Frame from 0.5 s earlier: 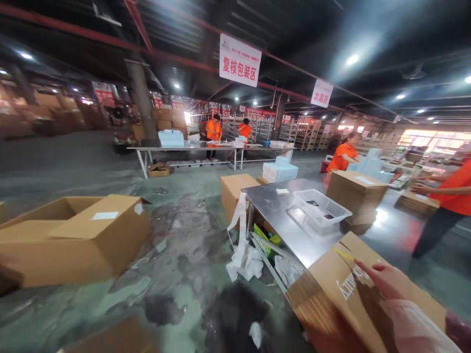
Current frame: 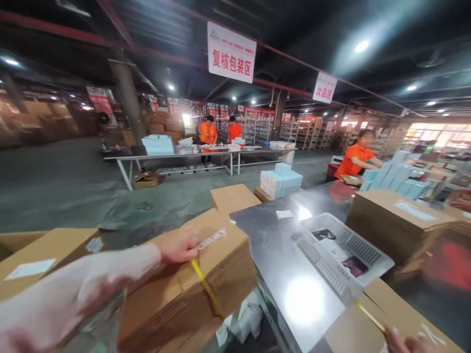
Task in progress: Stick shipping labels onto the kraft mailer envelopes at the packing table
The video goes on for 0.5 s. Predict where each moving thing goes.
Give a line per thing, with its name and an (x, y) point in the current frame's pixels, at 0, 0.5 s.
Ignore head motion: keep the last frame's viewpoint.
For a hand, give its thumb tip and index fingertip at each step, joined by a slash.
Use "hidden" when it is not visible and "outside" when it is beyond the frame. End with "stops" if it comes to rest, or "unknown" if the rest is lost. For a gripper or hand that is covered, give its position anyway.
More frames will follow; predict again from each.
bundle of flat kraft mailers: (190, 286) (250, 219)
left hand: (198, 251)/(185, 257) (249, 209)/(250, 205)
right hand: (385, 321)/(403, 352) (281, 262)/(282, 263)

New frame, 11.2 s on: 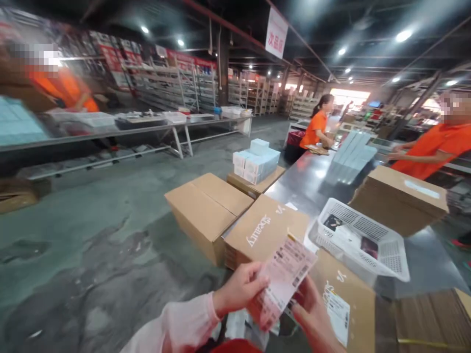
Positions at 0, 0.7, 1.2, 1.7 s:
strip of shipping labels: (282, 279) (260, 284) hidden hidden
kraft mailer with white lettering: (271, 231) (271, 231) (271, 231) (280, 242)
white shipping label: (290, 262) (263, 260) (270, 233) (273, 242)
right hand: (292, 294)/(288, 275) (270, 248)/(270, 251) (250, 258)/(252, 238) (297, 258)/(309, 256)

